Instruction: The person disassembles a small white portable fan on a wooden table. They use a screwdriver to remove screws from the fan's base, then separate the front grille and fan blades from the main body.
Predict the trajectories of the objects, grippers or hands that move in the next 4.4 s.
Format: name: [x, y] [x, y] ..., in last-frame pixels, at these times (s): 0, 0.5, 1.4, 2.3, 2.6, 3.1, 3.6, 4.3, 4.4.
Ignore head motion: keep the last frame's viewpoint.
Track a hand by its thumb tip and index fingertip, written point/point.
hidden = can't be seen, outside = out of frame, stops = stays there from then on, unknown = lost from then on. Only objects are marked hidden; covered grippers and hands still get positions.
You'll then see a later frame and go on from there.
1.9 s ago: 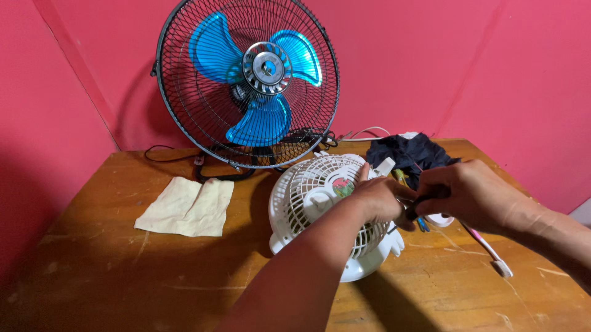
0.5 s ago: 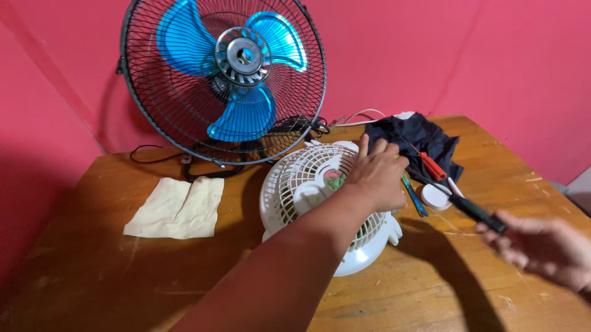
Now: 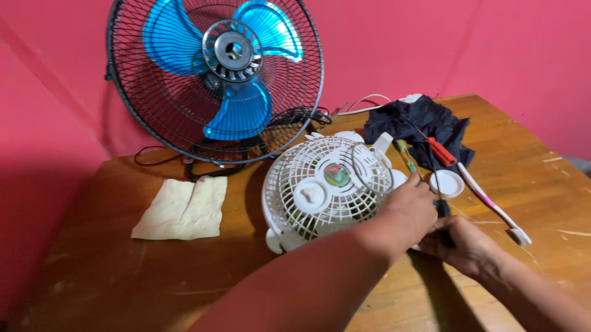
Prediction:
black-handled screwdriver: [441, 207] [442, 206] [456, 203] [446, 190] [470, 206] [468, 216] [450, 239] [428, 240] [427, 238]
left hand: [420, 220]/[418, 216] [405, 212]/[420, 196] [396, 210]/[403, 197] [400, 207]/[408, 196] [369, 179]/[359, 146] [398, 196]/[374, 156] [393, 189]/[373, 159] stops
right hand: [429, 225]/[419, 223] [423, 207]/[412, 200] [412, 222]/[430, 221] [408, 211]/[428, 209] [439, 223]/[459, 237] [460, 225]/[483, 243] [460, 249]/[467, 240] [433, 245]/[446, 243] [435, 245]/[446, 244]

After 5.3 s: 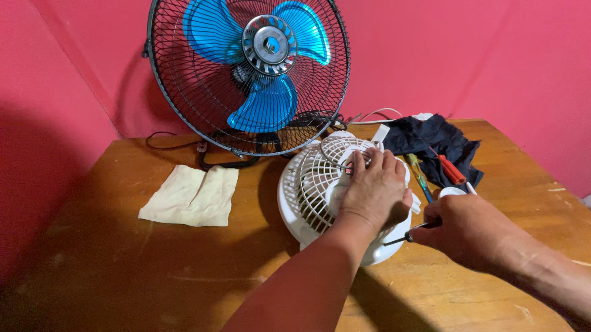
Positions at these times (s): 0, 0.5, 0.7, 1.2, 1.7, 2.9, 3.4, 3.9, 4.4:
black-handled screwdriver: [412, 235] [409, 230] [412, 234] [410, 235] [412, 232] [417, 223] [415, 233] [416, 227] [413, 234]
left hand: [406, 191]/[391, 165] [409, 185]/[396, 169] [409, 185]/[397, 172] [396, 203]/[409, 203] [400, 232]/[397, 198] [407, 231]/[394, 198] [408, 245]/[413, 215] [412, 242]/[409, 205] [409, 247]/[412, 214]
right hand: [412, 235]/[434, 235] [408, 218]/[432, 226] [412, 223]/[438, 233] [408, 244]/[411, 220] [410, 211]/[412, 194] [423, 207]/[459, 213] [415, 239]/[415, 224] [426, 228]/[432, 207] [418, 230]/[430, 214]

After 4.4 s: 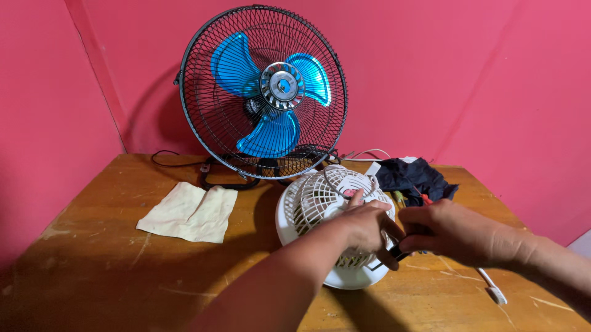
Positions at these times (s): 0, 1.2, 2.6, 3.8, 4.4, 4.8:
black-handled screwdriver: [397, 252] [395, 236] stops
left hand: [394, 267]/[398, 239] [394, 253]/[384, 202] [396, 256]/[396, 231] [395, 253]/[400, 232] [396, 256]/[398, 231] [396, 253]/[397, 228]
right hand: [402, 249]/[412, 235] [400, 230]/[422, 226] [400, 236]/[402, 220] [406, 239]/[395, 220] [403, 226]/[416, 219] [407, 228]/[423, 227]

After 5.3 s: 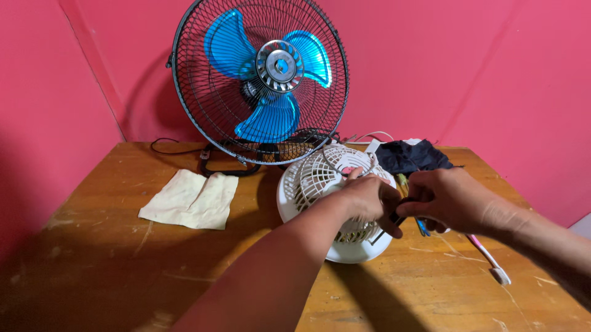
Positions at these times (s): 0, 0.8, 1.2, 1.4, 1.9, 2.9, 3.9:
black-handled screwdriver: [397, 219] [398, 219] [398, 219] [396, 220] [397, 221] [399, 213] [442, 254]
small white fan body with domed grille and blades: [337, 201] [337, 201] [337, 201] [337, 201] [337, 201] [337, 201] [352, 200]
left hand: [395, 240]/[395, 219] [395, 239]/[396, 219] [398, 242]/[395, 222] [392, 245]/[402, 224] [392, 242]/[402, 222] [395, 244]/[396, 218] [330, 258]/[310, 241]
right hand: [405, 215]/[418, 206] [412, 214]/[426, 204] [404, 212]/[413, 199] [406, 215]/[399, 207] [403, 219]/[392, 204] [396, 221]/[394, 201] [442, 272]/[460, 265]

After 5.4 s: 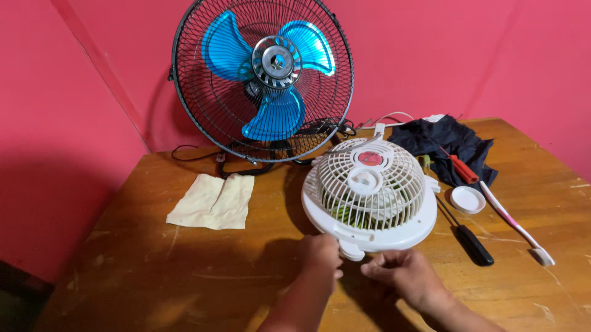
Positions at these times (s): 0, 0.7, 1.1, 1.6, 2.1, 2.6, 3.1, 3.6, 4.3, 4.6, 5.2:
small white fan body with domed grille and blades: [369, 194] [368, 188] [366, 187] [359, 192] [362, 194] [360, 195] [358, 196] [361, 191] [349, 210] [351, 223] [348, 210]
left hand: [334, 236]/[339, 242] [345, 244]/[361, 239] [338, 239]/[356, 239] [336, 242]/[354, 246] [320, 235]/[343, 244] [325, 220]/[325, 213] [300, 208]/[311, 210] [295, 207]/[306, 211] [266, 208]/[284, 216] [269, 204]/[293, 209] [271, 201]/[293, 206]
right hand: [365, 266]/[368, 271] [356, 256]/[367, 243] [356, 215]/[359, 170] [365, 180]/[369, 170] [358, 174]/[368, 169] [351, 163]/[362, 161] [398, 148]/[398, 146] [449, 223]/[445, 223] [433, 198]/[424, 205] [418, 198]/[399, 205] [425, 223]/[405, 223]

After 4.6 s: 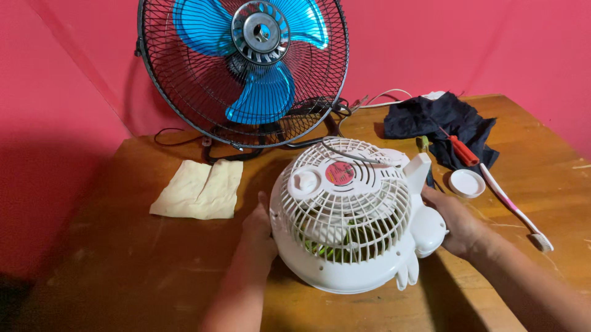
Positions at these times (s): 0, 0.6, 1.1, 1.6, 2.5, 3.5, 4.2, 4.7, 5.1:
small white fan body with domed grille and blades: [345, 213] [342, 199] [343, 202] [360, 192] [398, 149] [361, 197] [345, 200] [342, 198] [340, 196]
left hand: [259, 193]/[285, 197] [262, 189]/[285, 194] [251, 181]/[276, 186] [260, 168]/[284, 171] [333, 66]/[318, 119] [273, 122]/[275, 144] [262, 160]/[277, 156] [255, 162]/[253, 169] [250, 166]/[252, 174]
right hand: [418, 185]/[398, 192] [425, 211]/[403, 210] [432, 213]/[419, 213] [480, 188]/[455, 190] [398, 161]/[366, 160] [417, 167]/[400, 165] [424, 157]/[407, 155] [465, 201]/[457, 195] [373, 275]/[384, 274]

